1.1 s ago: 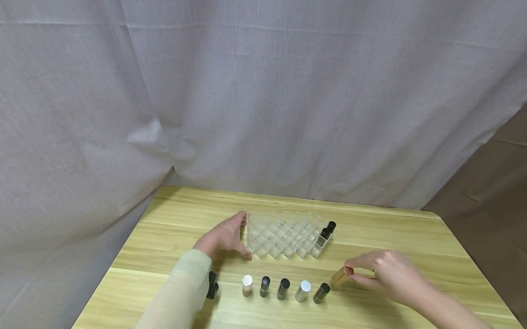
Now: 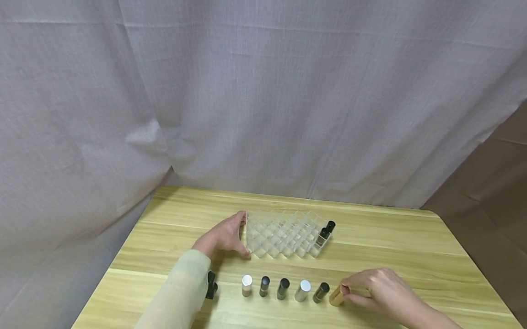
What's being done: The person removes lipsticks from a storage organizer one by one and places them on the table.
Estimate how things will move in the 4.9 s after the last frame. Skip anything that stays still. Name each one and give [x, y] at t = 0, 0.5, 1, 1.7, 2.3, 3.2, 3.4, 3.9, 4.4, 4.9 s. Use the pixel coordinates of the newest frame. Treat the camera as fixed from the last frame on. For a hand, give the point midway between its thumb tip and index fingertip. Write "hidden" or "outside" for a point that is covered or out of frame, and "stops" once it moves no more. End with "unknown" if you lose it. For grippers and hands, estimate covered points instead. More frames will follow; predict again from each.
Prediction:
right hand: [349, 292] [350, 294] [353, 275] [352, 250] [342, 236] [333, 230] stops

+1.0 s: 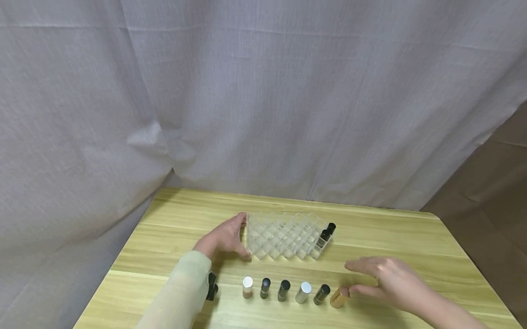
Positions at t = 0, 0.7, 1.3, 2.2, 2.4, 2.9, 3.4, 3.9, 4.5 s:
right hand: [354, 277] [353, 252] [342, 237] [333, 232] [332, 232] [332, 232] [331, 234] [332, 231] [340, 225]

